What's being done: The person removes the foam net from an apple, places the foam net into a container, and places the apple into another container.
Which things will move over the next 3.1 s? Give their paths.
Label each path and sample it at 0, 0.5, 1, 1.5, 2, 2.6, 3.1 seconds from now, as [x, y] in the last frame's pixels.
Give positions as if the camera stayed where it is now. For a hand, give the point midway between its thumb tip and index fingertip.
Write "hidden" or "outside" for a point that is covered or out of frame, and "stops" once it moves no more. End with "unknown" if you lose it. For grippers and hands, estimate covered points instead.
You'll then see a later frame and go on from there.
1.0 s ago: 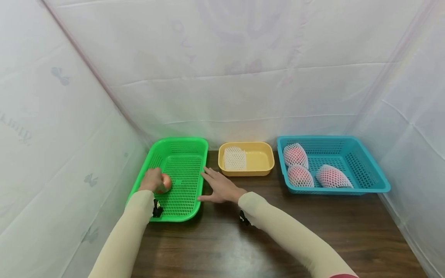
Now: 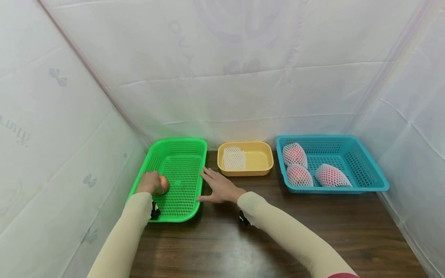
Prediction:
left hand: [153, 189] [154, 179] [164, 167] [175, 164] [190, 164] unknown

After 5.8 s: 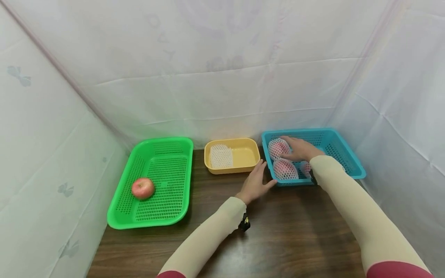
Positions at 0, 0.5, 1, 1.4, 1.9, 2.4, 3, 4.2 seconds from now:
right hand: [275, 147] [279, 147] [287, 150] [296, 156] [304, 161] [305, 166] [306, 166] [308, 169]

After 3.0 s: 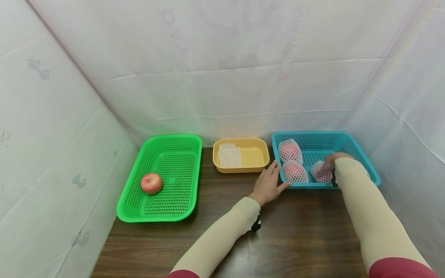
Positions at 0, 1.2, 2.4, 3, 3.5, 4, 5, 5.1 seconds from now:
deep pink fruit: [323, 171] [324, 171] [325, 168] [325, 165] [324, 160] [320, 156] [312, 155] [310, 155]
white foam net: [322, 171] [323, 171] [324, 168] [323, 164] [321, 159] [317, 155] [309, 154] [307, 155]
right hand: [317, 169] [319, 172] [320, 165] [319, 163] [317, 158] [313, 156] [304, 155] [303, 155]

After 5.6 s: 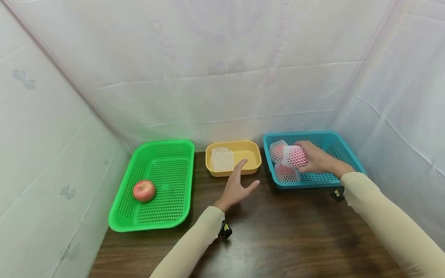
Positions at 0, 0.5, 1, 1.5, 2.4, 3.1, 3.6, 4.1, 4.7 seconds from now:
deep pink fruit: [298, 157] [295, 158] [288, 159] [277, 161] [260, 166] [253, 172] [246, 178] [242, 180] [239, 183]
white foam net: [295, 157] [292, 157] [285, 159] [275, 161] [258, 166] [250, 172] [243, 178] [239, 181] [236, 183]
left hand: [248, 170] [240, 171] [234, 172] [230, 172] [222, 173] [220, 175] [217, 177] stops
right hand: [291, 157] [288, 158] [281, 159] [270, 161] [252, 166] [245, 172] [238, 177] [235, 181] [233, 182]

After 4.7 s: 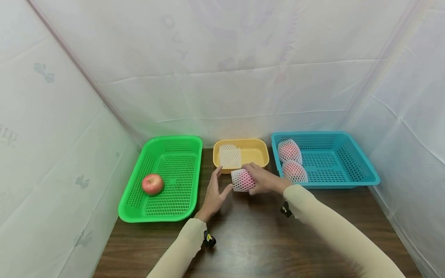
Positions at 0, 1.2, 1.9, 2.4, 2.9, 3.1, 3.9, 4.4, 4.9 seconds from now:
right hand: [239, 180] [236, 184] [233, 186] stops

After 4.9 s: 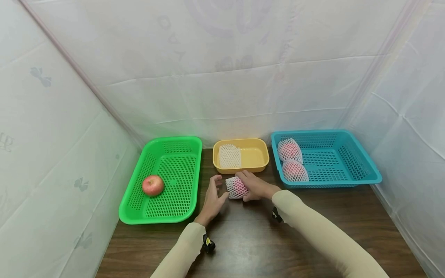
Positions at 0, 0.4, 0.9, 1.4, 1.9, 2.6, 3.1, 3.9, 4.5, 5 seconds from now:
white foam net: [237, 188] [237, 188] [238, 187] [237, 186] [239, 184] [242, 183] [244, 182] [250, 184] stops
left hand: [218, 184] [218, 184] [218, 185] [219, 187] [219, 187] [222, 184] [227, 181] [236, 183] [235, 184] [232, 186]
right hand: [233, 187] [233, 187] [233, 187] [234, 186] [238, 183] [244, 182] [247, 182] stops

